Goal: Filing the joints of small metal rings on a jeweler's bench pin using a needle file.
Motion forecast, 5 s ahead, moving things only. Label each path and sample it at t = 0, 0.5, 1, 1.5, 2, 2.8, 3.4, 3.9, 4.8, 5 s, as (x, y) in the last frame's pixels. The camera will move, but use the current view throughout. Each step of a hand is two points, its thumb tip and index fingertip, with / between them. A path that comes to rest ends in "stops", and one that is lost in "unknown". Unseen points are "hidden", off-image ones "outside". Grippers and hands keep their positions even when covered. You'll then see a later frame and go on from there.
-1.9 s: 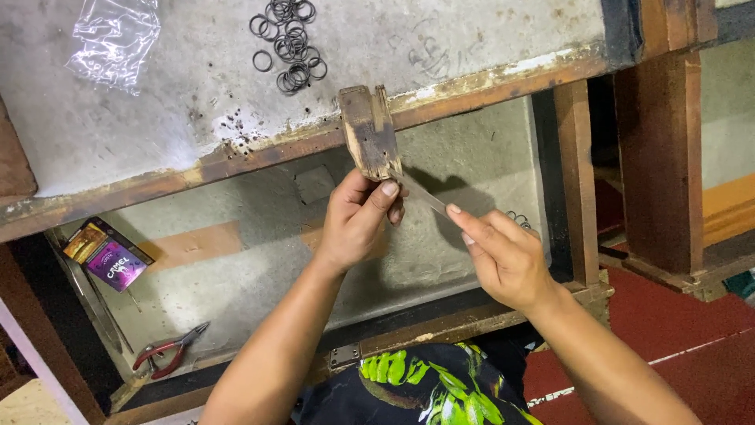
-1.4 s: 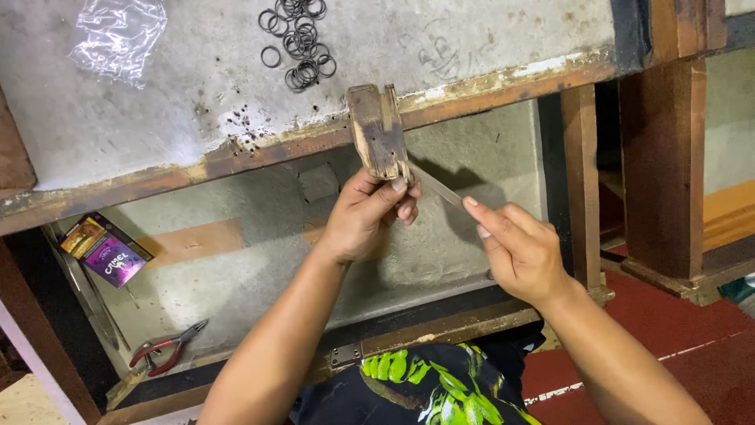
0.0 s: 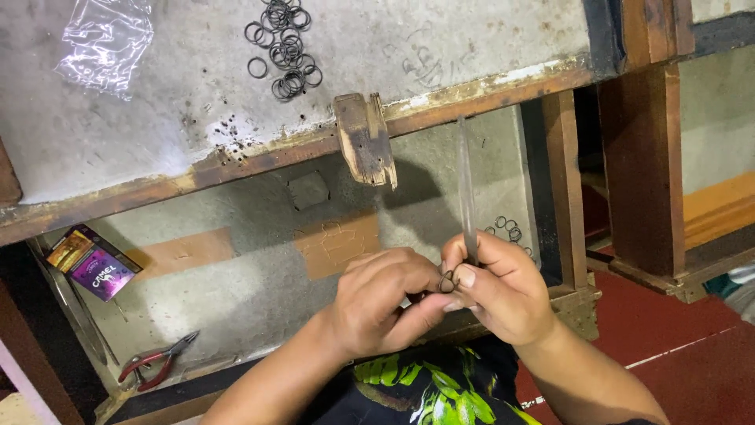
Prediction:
steel needle file: (467, 201) (469, 184) (465, 162) (422, 150) (405, 178) (403, 184) (415, 181) (414, 177) (416, 180) (367, 178)
small dark metal ring: (448, 282) (445, 264) (427, 224) (408, 202) (395, 192) stops
left hand: (454, 303)/(440, 287) (447, 285)/(419, 263) (412, 226)/(419, 227) (391, 210)/(401, 208) (385, 192)/(394, 209) (388, 195)/(394, 189) (388, 196)/(394, 186) (387, 195)/(393, 186) (389, 194)/(395, 183) (390, 193)/(397, 180)
right hand: (457, 269)/(452, 278) (458, 260)/(452, 270) (434, 225)/(431, 217) (427, 199)/(412, 193) (442, 212)/(426, 184) (436, 204)/(425, 189) (446, 183)/(437, 186) (443, 178)/(436, 184) (443, 184)/(438, 188) (406, 176)/(400, 183)

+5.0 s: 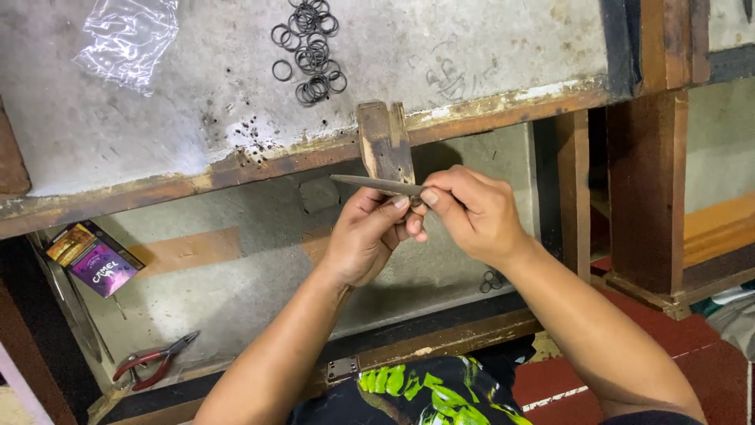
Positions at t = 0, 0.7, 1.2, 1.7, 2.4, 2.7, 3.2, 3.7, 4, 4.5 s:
steel needle file: (387, 185) (385, 185) (448, 192) (398, 188) (397, 188) (443, 195) (410, 192) (398, 188) (437, 197) (406, 190)
right hand: (427, 186)/(419, 192) (423, 184)/(414, 192) (473, 197)/(467, 199) (437, 189)/(429, 195) (434, 189)/(423, 194) (473, 202)/(465, 206) (443, 195)/(434, 200) (435, 191)/(425, 196) (463, 202)/(456, 207) (442, 193)/(433, 196)

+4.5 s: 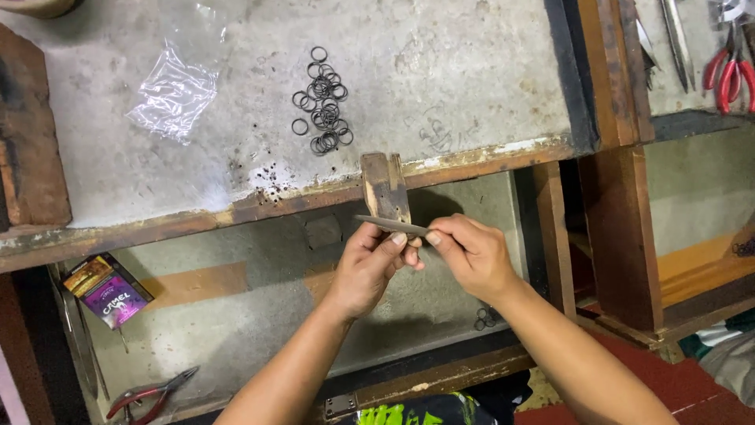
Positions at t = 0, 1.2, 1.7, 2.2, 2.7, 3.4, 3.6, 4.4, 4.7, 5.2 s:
steel needle file: (401, 227) (404, 228) (467, 260) (514, 321) (519, 325) (492, 330) (490, 315) (491, 289) (484, 293) (496, 289)
small dark metal ring: (410, 237) (410, 238) (448, 284) (463, 357) (474, 374) (451, 347) (450, 346) (444, 339) (440, 328) (442, 333)
left hand: (401, 238)/(408, 227) (401, 237)/(408, 228) (441, 285)/(447, 290) (452, 363)/(456, 355) (466, 395)/(466, 375) (440, 350)/(444, 338) (437, 344)/(443, 343) (436, 338)/(435, 349) (433, 330)/(436, 336) (438, 336)/(435, 352)
right hand: (432, 229)/(424, 232) (434, 229)/(425, 234) (457, 298)/(452, 287) (473, 353)/(471, 343) (483, 365)/(470, 355) (463, 360)/(459, 350) (461, 352)/(456, 346) (462, 335)/(457, 341) (448, 333)/(448, 331) (467, 333)/(457, 334)

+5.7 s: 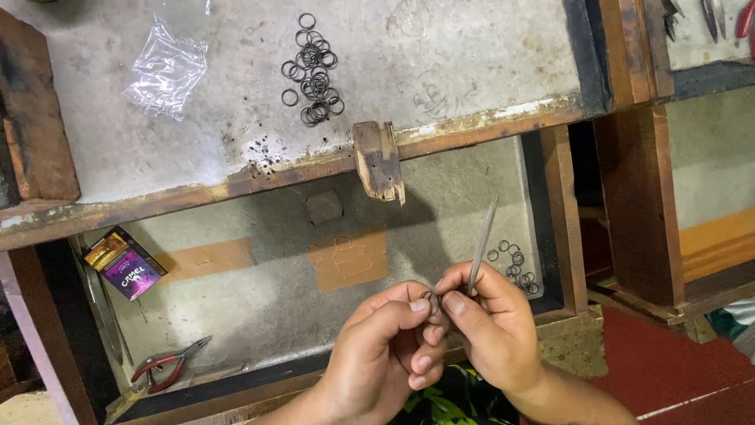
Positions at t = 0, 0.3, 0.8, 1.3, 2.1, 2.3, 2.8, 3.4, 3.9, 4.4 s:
steel needle file: (480, 250) (471, 260) (470, 261) (457, 241) (419, 174) (420, 169) (421, 170) (417, 169) (416, 168) (419, 211)
small dark metal ring: (432, 302) (431, 299) (431, 286) (421, 278) (404, 211) stops
left hand: (429, 307)/(421, 321) (425, 304)/(427, 302) (422, 294)/(421, 285) (423, 291)/(416, 288) (400, 220)/(388, 209) (399, 212)/(385, 200) (402, 212)/(392, 209) (397, 207)/(394, 200) (396, 206)/(395, 195) (405, 212)/(403, 204)
right hand: (450, 295)/(440, 293) (442, 305)/(440, 294) (441, 290)/(438, 281) (439, 279)/(430, 270) (412, 216)/(406, 208) (413, 213)/(410, 207) (413, 212)/(411, 206) (401, 210)/(406, 207) (404, 205)/(412, 198) (439, 260)/(436, 222)

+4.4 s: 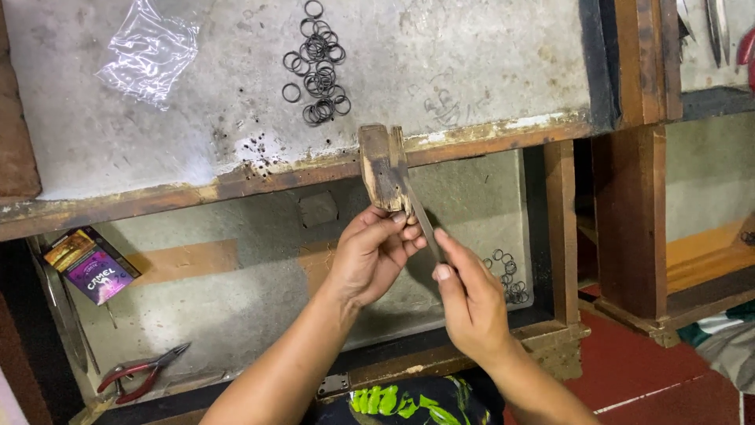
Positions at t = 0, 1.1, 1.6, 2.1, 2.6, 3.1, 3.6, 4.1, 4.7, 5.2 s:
steel needle file: (423, 222) (428, 228) (425, 224) (423, 217) (418, 214) (424, 210) (442, 176) (423, 164) (423, 220) (422, 219)
right hand: (442, 274)/(441, 235) (464, 267)/(445, 246) (470, 257)/(445, 239) (471, 251)/(446, 234) (463, 243)/(440, 227) (468, 241)/(445, 225) (447, 216)/(444, 177) (416, 207)/(414, 193) (459, 253)/(441, 230) (464, 250)/(439, 231)

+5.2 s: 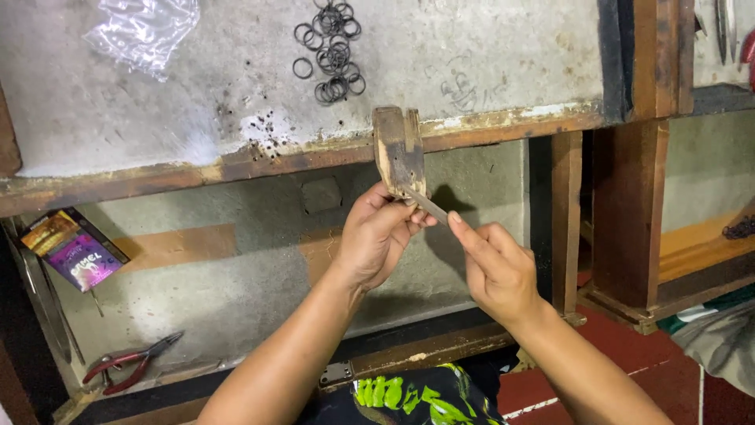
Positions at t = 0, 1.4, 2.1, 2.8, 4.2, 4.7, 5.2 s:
steel needle file: (432, 209) (411, 195) (463, 203) (507, 271) (532, 307) (508, 298) (526, 300)
small dark metal ring: (416, 207) (414, 205) (429, 220) (462, 310) (488, 391) (481, 384) (477, 360)
left hand: (415, 206)/(417, 193) (414, 202)/(416, 193) (420, 224)/(425, 213) (459, 314)/(459, 297) (502, 406)/(488, 395) (520, 416)/(484, 391) (492, 392)/(488, 380)
right hand: (473, 241)/(450, 221) (458, 228)/(437, 208) (460, 239)/(459, 207) (480, 318)/(474, 317) (495, 366)/(480, 355) (483, 357)/(468, 348) (500, 364)/(483, 346)

